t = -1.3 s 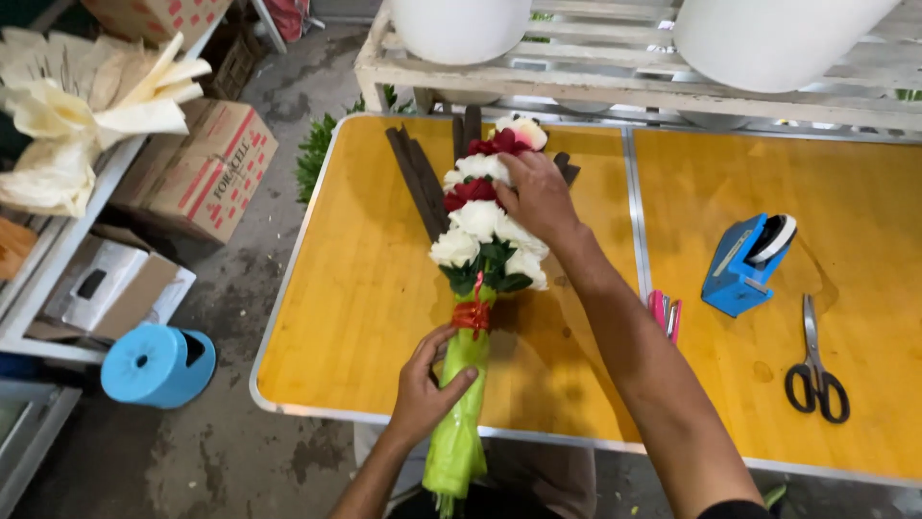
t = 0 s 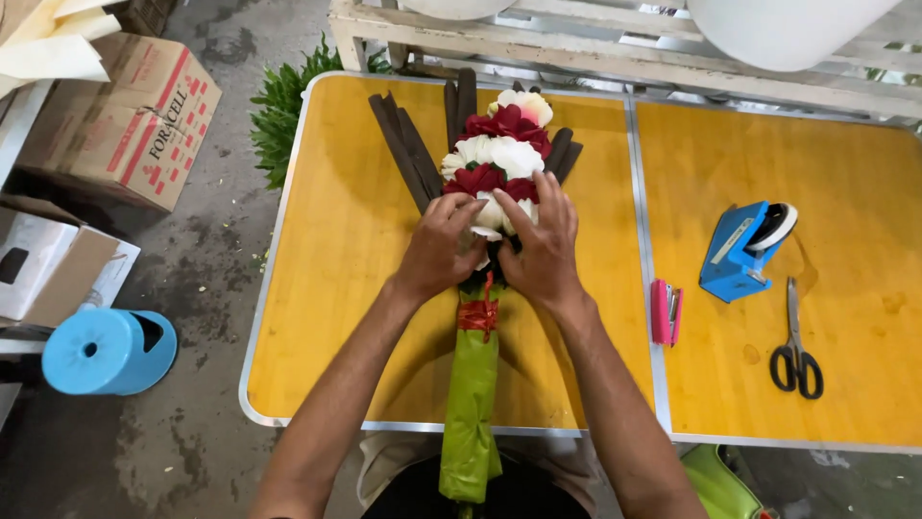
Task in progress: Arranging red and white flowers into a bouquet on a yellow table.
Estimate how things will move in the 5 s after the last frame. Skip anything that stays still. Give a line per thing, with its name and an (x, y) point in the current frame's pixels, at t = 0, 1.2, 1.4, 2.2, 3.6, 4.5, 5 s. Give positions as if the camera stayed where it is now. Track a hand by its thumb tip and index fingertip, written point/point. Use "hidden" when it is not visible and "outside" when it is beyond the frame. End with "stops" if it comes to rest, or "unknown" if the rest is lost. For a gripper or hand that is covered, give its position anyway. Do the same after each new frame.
red and white flower bouquet in green wrap: (484, 259) (494, 259) (493, 258) (496, 258) (476, 269) (482, 269) (501, 273)
left hand: (484, 241)/(487, 203) (485, 182)/(484, 176) (477, 207)/(473, 213) (428, 161)/(453, 163) (443, 167)/(466, 188) (415, 225)/(440, 224) (471, 140)/(490, 150)
right hand: (505, 242)/(497, 193) (525, 208)/(521, 195) (532, 219)/(527, 202) (577, 209)/(573, 187) (544, 296)/(561, 271) (554, 296)/(567, 272) (565, 197)/(555, 175)

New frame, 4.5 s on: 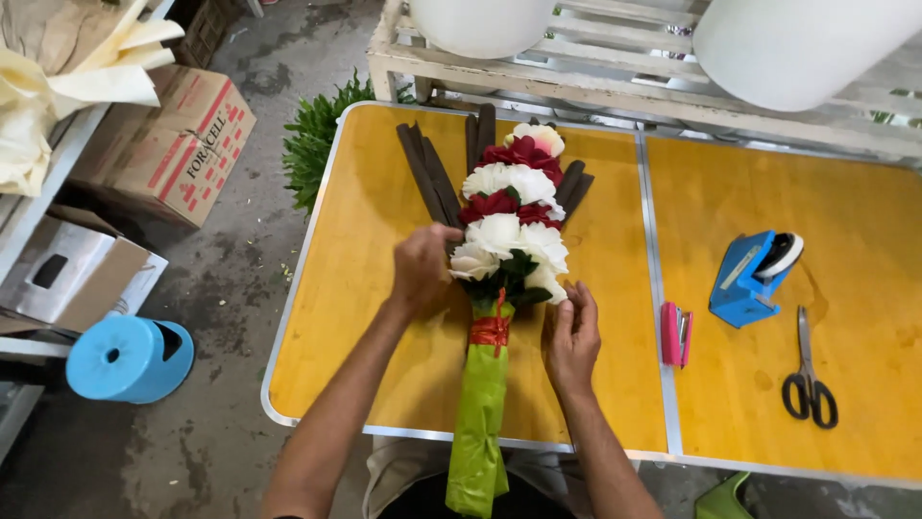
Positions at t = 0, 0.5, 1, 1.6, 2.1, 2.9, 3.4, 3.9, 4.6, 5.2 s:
red and white flower bouquet in green wrap: (500, 277) (518, 280) (518, 275) (513, 276) (511, 269) (507, 272) (508, 270) (509, 269) (537, 264) (530, 319)
left hand: (439, 233)/(462, 234) (496, 155)/(511, 167) (490, 134)/(511, 139) (476, 119)/(504, 129) (460, 122)/(490, 131) (479, 274)/(476, 263) (501, 262)/(492, 227) (481, 307)/(470, 286) (520, 332)/(523, 322) (378, 294)/(361, 284)
right hand: (569, 304)/(581, 283) (580, 212)/(571, 192) (585, 191)/(581, 160) (585, 192)/(571, 171) (584, 189)/(572, 176) (535, 306)/(547, 283) (541, 257)/(553, 234) (554, 323)/(558, 302) (581, 364)/(584, 315) (577, 420)/(585, 369)

